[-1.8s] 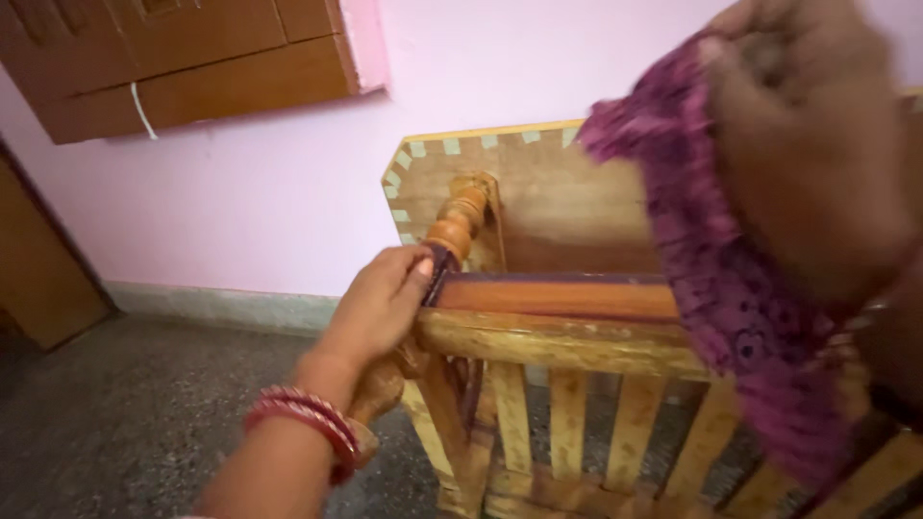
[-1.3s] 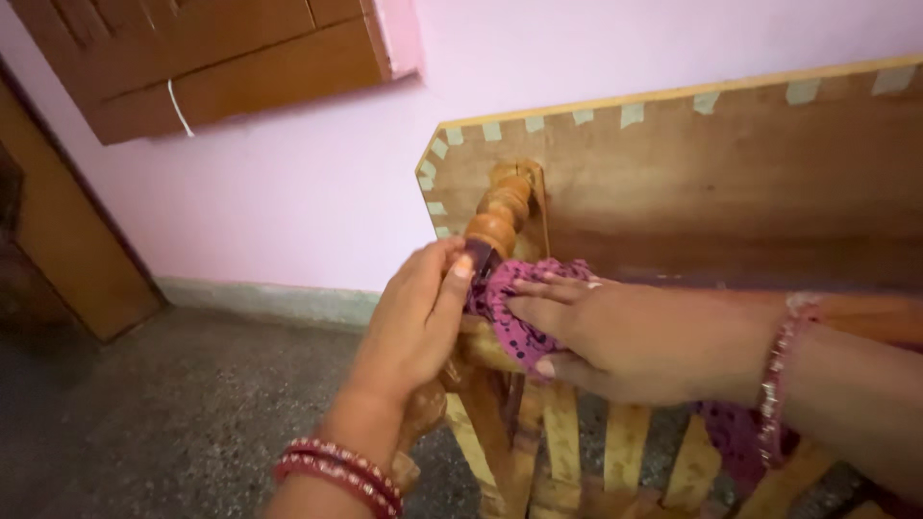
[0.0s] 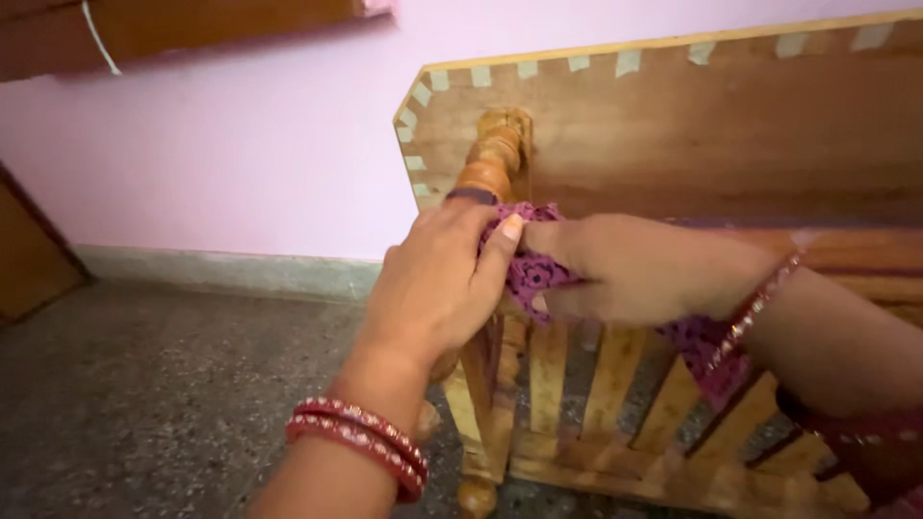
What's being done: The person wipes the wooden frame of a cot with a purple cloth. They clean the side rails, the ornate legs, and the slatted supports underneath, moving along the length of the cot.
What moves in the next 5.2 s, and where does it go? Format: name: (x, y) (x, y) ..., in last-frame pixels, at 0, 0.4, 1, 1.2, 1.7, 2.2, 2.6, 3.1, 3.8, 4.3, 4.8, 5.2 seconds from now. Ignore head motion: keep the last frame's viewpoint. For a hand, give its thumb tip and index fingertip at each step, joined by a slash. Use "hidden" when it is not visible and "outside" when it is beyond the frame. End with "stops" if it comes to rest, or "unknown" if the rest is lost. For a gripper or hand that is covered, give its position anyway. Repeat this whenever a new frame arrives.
purple patterned cloth: (534, 270) (534, 243) (741, 261) (686, 275) (613, 249) (547, 231) (750, 276) (555, 282) (563, 259) (882, 295) (590, 285) (643, 241)
left hand: (502, 215)/(488, 230) (510, 220)/(487, 206) (472, 236)/(452, 227) (478, 198)/(477, 202) (513, 199)/(493, 153) (548, 228)/(525, 191) (558, 247)/(533, 198) (547, 222)/(513, 176) (543, 257)/(523, 213) (538, 254)/(520, 201) (533, 227)/(493, 169) (546, 239)/(512, 182)
right hand: (541, 305)/(527, 275) (561, 291)/(563, 263) (802, 333)/(747, 254) (748, 355)/(692, 274) (489, 337)/(480, 265) (554, 327)/(559, 292) (771, 330)/(730, 255) (582, 322)/(547, 272) (593, 326)/(568, 276) (882, 310)/(817, 245) (621, 328)/(577, 290) (486, 313)/(464, 249)

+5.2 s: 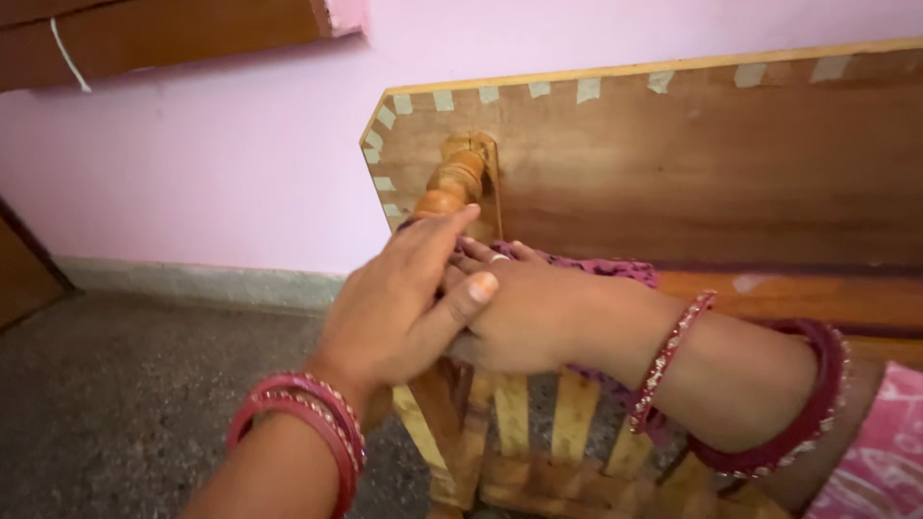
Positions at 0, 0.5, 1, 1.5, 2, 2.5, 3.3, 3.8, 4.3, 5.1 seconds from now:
purple patterned cloth: (598, 271) (734, 326) outside (482, 273) (580, 293) (539, 289) (477, 283) (800, 284) outside (574, 246)
left hand: (489, 273)/(466, 208) (485, 300)/(473, 233) (488, 305)/(469, 224) (497, 297)/(468, 204) (489, 306)/(484, 230) (478, 315)/(468, 245) (495, 303)/(469, 210) (486, 307)/(476, 235) (502, 318)/(476, 232) (480, 268)/(451, 197)
right hand: (435, 343)/(420, 273) (814, 370)/(744, 291) outside/(891, 260) (480, 337)/(476, 254) (646, 364)/(598, 302) unknown

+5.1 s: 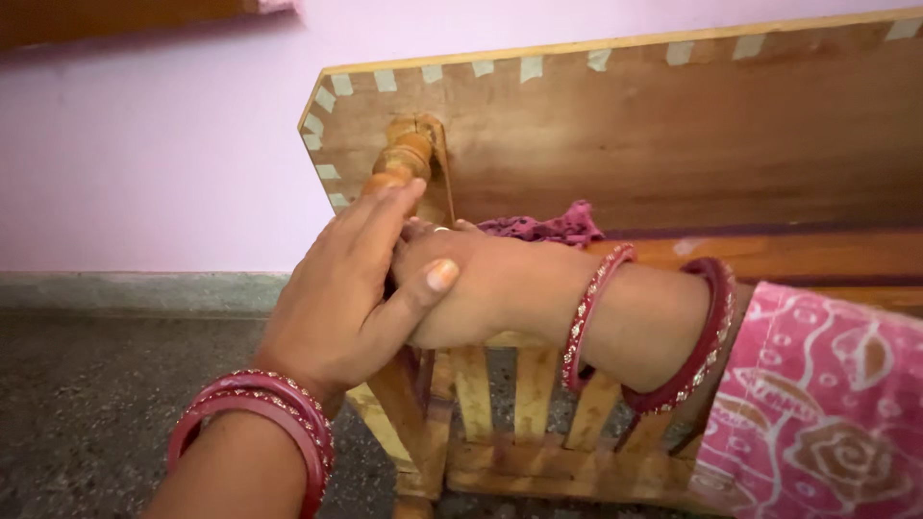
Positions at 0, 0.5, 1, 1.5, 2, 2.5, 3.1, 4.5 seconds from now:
purple patterned cloth: (541, 228) (735, 269) outside (850, 254) outside outside outside outside
left hand: (447, 260)/(410, 184) (450, 302)/(434, 234) (659, 260)/(611, 195) (693, 238)/(621, 235) (627, 261)/(593, 214) (619, 319)/(599, 228) outside/(889, 208) outside/(874, 213)
right hand: (411, 328)/(423, 312) (812, 355)/(748, 282) outside (629, 342)/(624, 290) outside outside outside outside

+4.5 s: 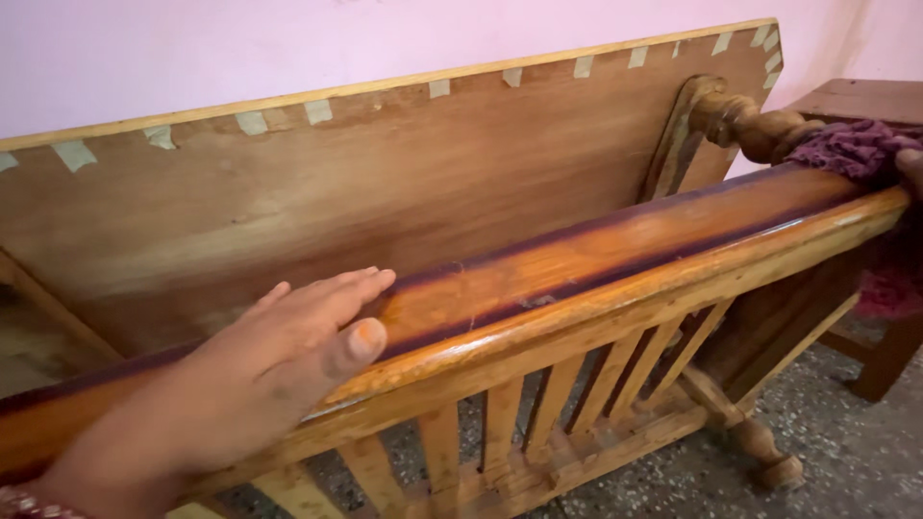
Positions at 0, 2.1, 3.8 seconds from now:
purple patterned cloth: (858, 151) (807, 154) (809, 170)
left hand: (368, 329)/(374, 281) (328, 297)/(341, 249) (324, 300)/(347, 265)
right hand: (871, 165)/(847, 184) (828, 212)/(833, 226) (808, 221)/(813, 238)

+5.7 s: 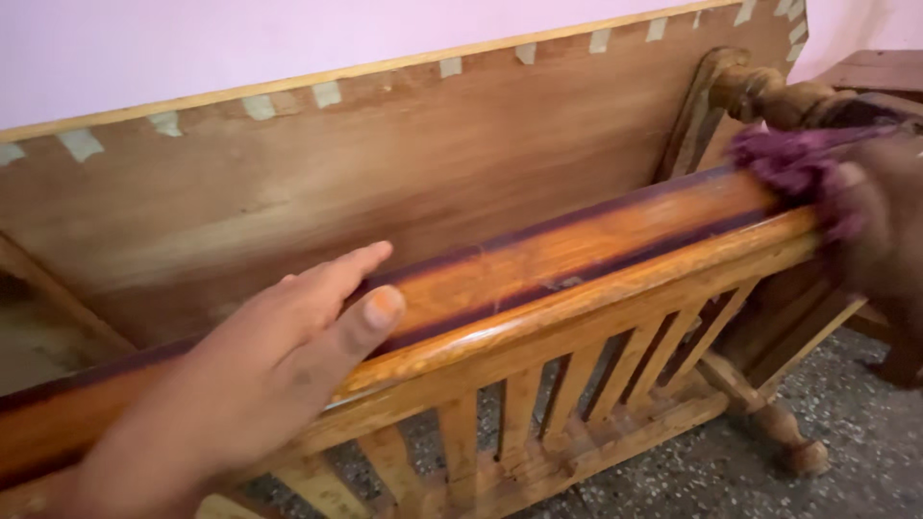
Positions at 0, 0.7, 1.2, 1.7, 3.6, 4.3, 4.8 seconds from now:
purple patterned cloth: (800, 166) (399, 346) (845, 143) hidden (151, 385) (116, 382) (92, 379)
left hand: (387, 299)/(369, 253) (360, 284)/(368, 253) (369, 286)/(364, 249) (17, 384)/(17, 331) outside outside outside
right hand: (849, 202)/(849, 196) (404, 368)/(415, 302) (820, 181)/(811, 145) unknown

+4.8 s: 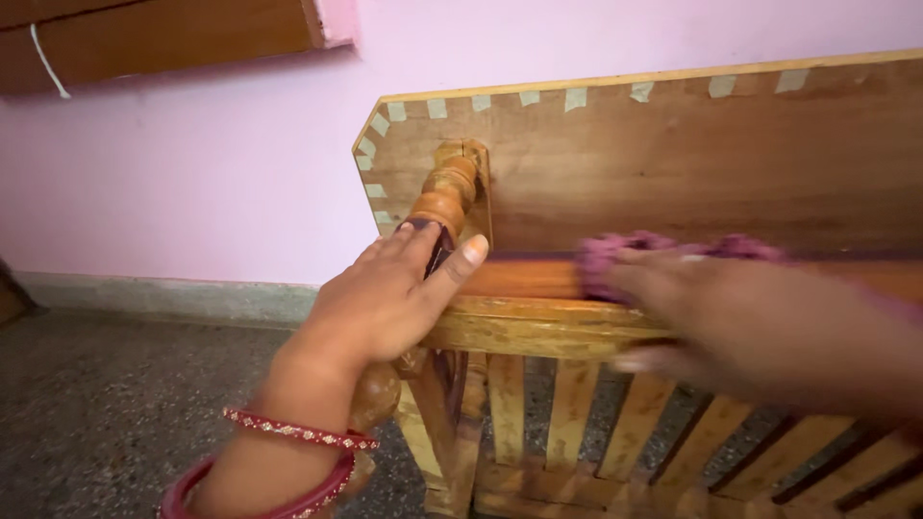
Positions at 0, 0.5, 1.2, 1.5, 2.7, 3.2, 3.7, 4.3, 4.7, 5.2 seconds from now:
purple patterned cloth: (627, 259) (583, 287) (806, 268) (687, 267) (542, 289) (637, 286) (473, 250) (511, 291) (847, 295) (652, 315)
left hand: (483, 248)/(428, 222) (466, 249)/(428, 223) (389, 228)/(373, 193) (379, 228)/(355, 183) (404, 241)/(370, 188) (363, 238)/(335, 184) (408, 257)/(358, 182) (489, 326)/(425, 226) (487, 327)/(436, 239) (492, 334)/(437, 241)
right hand: (634, 373)/(599, 268) (461, 334)/(474, 305) (828, 346)/(790, 270) (664, 345)/(622, 272) (583, 340)/(528, 292) (670, 351)/(612, 270) (415, 343)/(374, 297) (558, 365)/(518, 292) (840, 350)/(788, 263) (696, 369)/(625, 272)

